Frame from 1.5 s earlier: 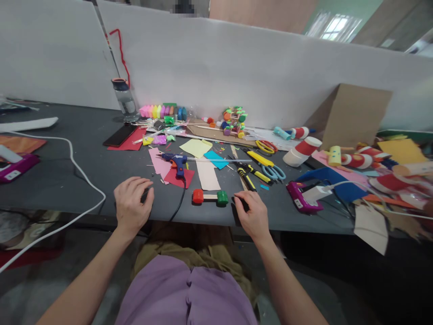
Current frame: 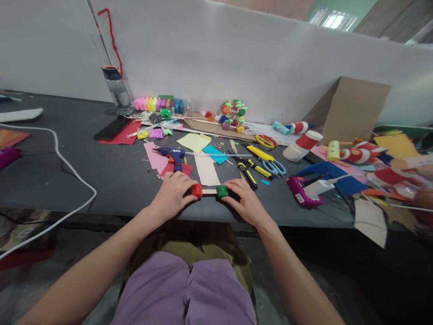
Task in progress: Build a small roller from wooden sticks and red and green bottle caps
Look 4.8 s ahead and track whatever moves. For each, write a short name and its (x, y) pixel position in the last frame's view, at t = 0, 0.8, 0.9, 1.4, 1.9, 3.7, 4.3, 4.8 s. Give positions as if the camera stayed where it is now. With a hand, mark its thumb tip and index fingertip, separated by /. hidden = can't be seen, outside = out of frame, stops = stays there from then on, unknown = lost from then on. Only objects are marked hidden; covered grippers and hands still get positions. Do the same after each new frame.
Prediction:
wooden stick roller with red and green bottle caps: (209, 191) (209, 191) (209, 191) (209, 190) (208, 174) (207, 176) (205, 175) (227, 192)
left hand: (198, 196)/(197, 187) (198, 195)/(197, 186) (198, 195)/(197, 186) (197, 195)/(197, 184) (196, 178)/(197, 169) (196, 177)/(195, 171) (194, 176)/(194, 167) unknown
right hand: (221, 195)/(221, 186) (222, 194)/(221, 187) (222, 194)/(221, 187) (221, 195)/(221, 186) (219, 178)/(218, 169) (217, 179)/(217, 171) (215, 178)/(216, 169) (224, 196)/(230, 185)

